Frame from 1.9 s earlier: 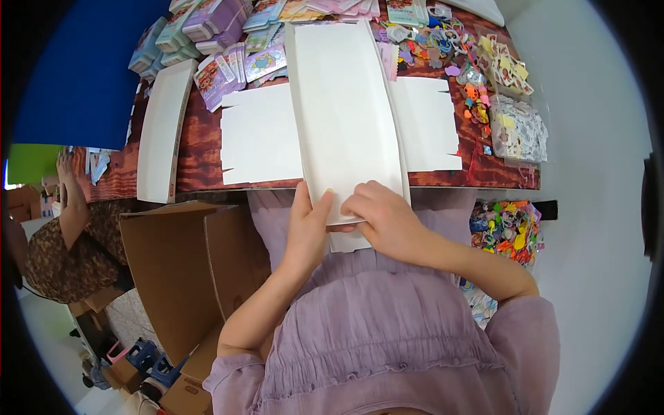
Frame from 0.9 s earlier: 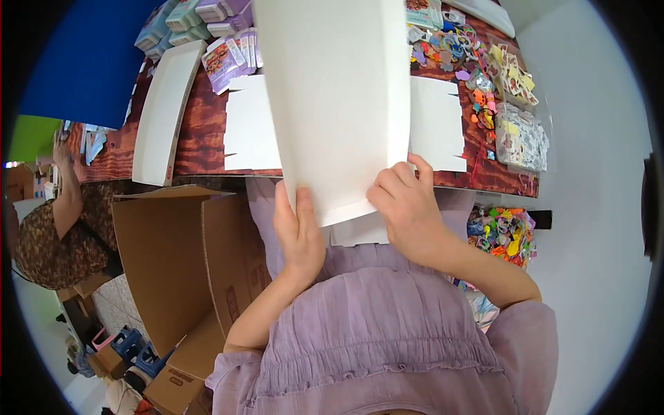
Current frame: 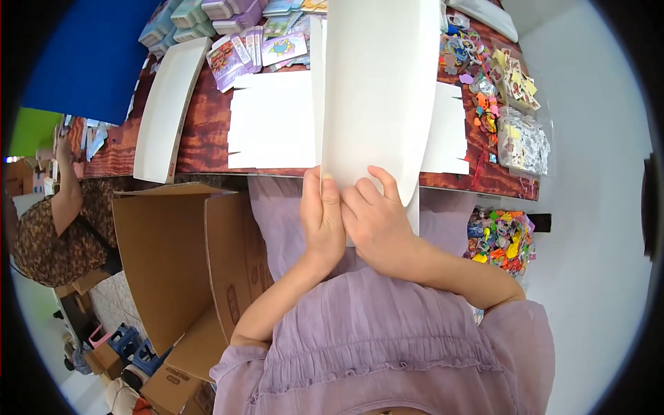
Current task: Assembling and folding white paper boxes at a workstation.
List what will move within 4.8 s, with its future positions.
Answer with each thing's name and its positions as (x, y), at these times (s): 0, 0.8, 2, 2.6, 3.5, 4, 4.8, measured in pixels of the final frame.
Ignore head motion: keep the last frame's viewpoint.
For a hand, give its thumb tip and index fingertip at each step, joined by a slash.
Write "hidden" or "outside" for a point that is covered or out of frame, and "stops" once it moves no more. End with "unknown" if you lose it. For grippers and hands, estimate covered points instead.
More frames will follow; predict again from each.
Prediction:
white paper box tray: (378, 88) (368, 81) (344, 110) (350, 103) (352, 92) (358, 93) (360, 99)
left hand: (325, 175)/(334, 170) (301, 153)/(311, 115) (327, 210)/(328, 200) (309, 195)/(317, 188) (317, 186)/(328, 178) (335, 184)/(342, 179) (339, 210)/(349, 182)
right hand: (358, 216)/(341, 209) (408, 81)/(402, 77) (405, 172)/(406, 168) (399, 175)/(377, 160) (386, 180)/(362, 169) (393, 187)/(391, 178) (394, 207)/(385, 187)

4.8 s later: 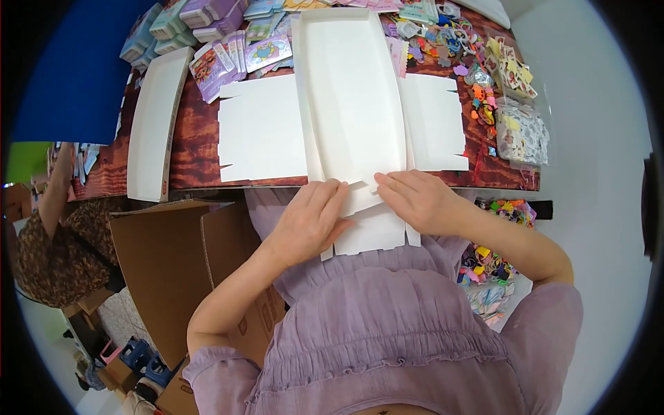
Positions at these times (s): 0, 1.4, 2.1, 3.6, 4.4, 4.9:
white paper box tray: (351, 99) (356, 96) (360, 101) (362, 102) hidden outside
left hand: (337, 215)/(344, 187) (337, 193)/(344, 183) (341, 193)/(343, 189) (340, 191)/(320, 156) (337, 103)/(338, 63) (255, 171)/(257, 154)
right hand: (393, 208)/(383, 188) (385, 183)/(383, 176) (400, 185)/(392, 190) (400, 212)/(397, 203) unknown

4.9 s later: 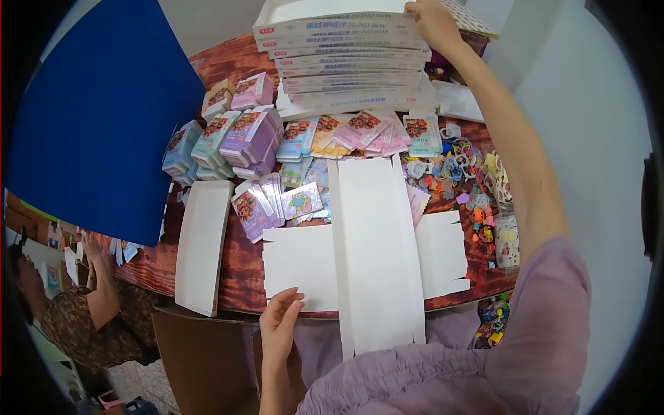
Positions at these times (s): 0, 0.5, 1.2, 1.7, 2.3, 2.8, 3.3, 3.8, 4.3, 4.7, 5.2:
white paper box tray: (377, 254) (377, 254) (368, 249) (371, 235) (373, 230) (377, 223) (374, 226) (367, 214) (373, 220) (360, 221) (357, 218)
left hand: (296, 303)/(296, 289) (333, 299)/(322, 289) (337, 300)/(329, 303) (334, 271)/(327, 274) (335, 289)/(343, 271) (337, 309)/(346, 301) (356, 312)/(352, 310) (358, 308)/(364, 301) (370, 326)/(366, 300) (362, 325)/(370, 312) (358, 311)/(356, 295)
right hand: (415, 17)/(412, 17) (425, 55)/(419, 47) (425, 321)/(426, 316) (424, 293)/(424, 289) (433, 293)/(423, 286) (425, 297)/(419, 288) (416, 309)/(417, 306) (405, 302)/(405, 297) (410, 325)/(402, 301) (412, 307)/(408, 301) (394, 298)/(394, 292)

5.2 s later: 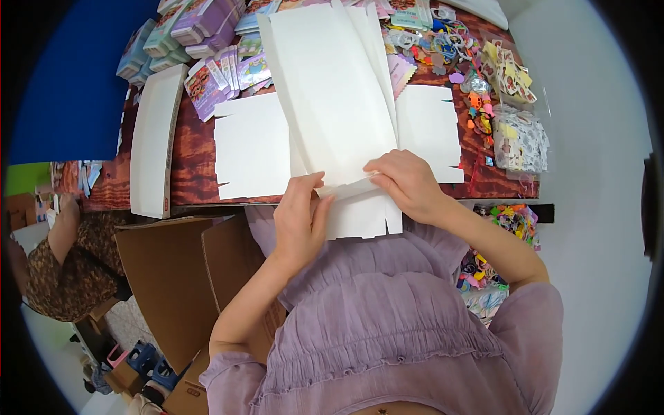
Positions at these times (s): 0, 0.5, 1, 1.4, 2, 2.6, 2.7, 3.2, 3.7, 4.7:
white paper box tray: (330, 93) (330, 97) (339, 100) (342, 99) (292, 108) (291, 94) (284, 96) (341, 82) (351, 168) (334, 120)
left hand: (326, 197)/(322, 175) (329, 204)/(335, 195) (330, 204)/(332, 199) (327, 203)/(328, 198) (305, 190)/(318, 185) (294, 179)/(307, 168) (291, 179)/(301, 165) (296, 165)/(308, 164) (238, 113)/(257, 117) (300, 205)/(319, 183)
right hand: (370, 182)/(371, 175) (376, 195)/(373, 183) (388, 190)/(381, 193) (388, 188)/(381, 193) (372, 204)/(362, 201) (342, 201)/(333, 194) (337, 201)/(327, 195) (336, 210)/(328, 194) (408, 91)/(404, 84) (414, 150)/(391, 129)

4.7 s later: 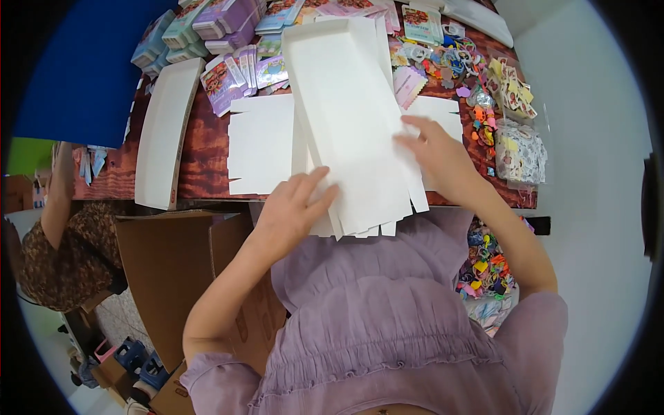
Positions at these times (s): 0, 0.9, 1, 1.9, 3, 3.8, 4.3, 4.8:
white paper box tray: (348, 124) (334, 129) (333, 129) (338, 122) (339, 111) (344, 113) (335, 111) (338, 112)
left hand: (309, 205)/(330, 183) (303, 227)/(319, 212) (302, 227)/(319, 212) (303, 227)/(317, 213) (318, 200)/(327, 190) (325, 216)/(336, 201) (330, 202)/(331, 190) (331, 208)/(336, 199)
right hand: (421, 157)/(401, 137) (396, 194)/(372, 184) (396, 194)/(373, 184) (369, 216)/(340, 210) (380, 189)/(376, 183) (393, 213)/(379, 199) (378, 188)/(368, 179) (375, 185)/(373, 179)

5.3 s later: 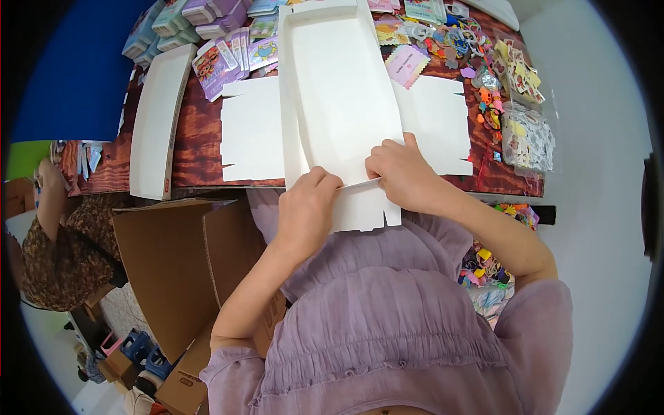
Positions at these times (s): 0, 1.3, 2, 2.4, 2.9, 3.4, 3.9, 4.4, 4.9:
white paper box tray: (342, 95) (322, 85) (317, 79) (340, 78) (297, 60) (291, 52) hidden outside hidden
flat white box blanks: (363, 210) (363, 210) (363, 210) (363, 210) (363, 210) (363, 210) (363, 210) (363, 210) (342, 106)
left hand: (330, 192)/(333, 189) (316, 165)/(324, 160) (303, 154)/(312, 150) (313, 153)/(323, 151) (305, 153)/(316, 152) (262, 119)/(292, 105) (271, 44)/(271, 9) (260, 138)/(266, 130) (302, 158)/(281, 135)
right hand: (387, 178)/(379, 182) (341, 196)/(337, 193) (380, 168)/(370, 161) (373, 169)/(364, 165) (362, 170)/(360, 160) (346, 194)/(340, 186) (372, 23)/(357, 2) unknown

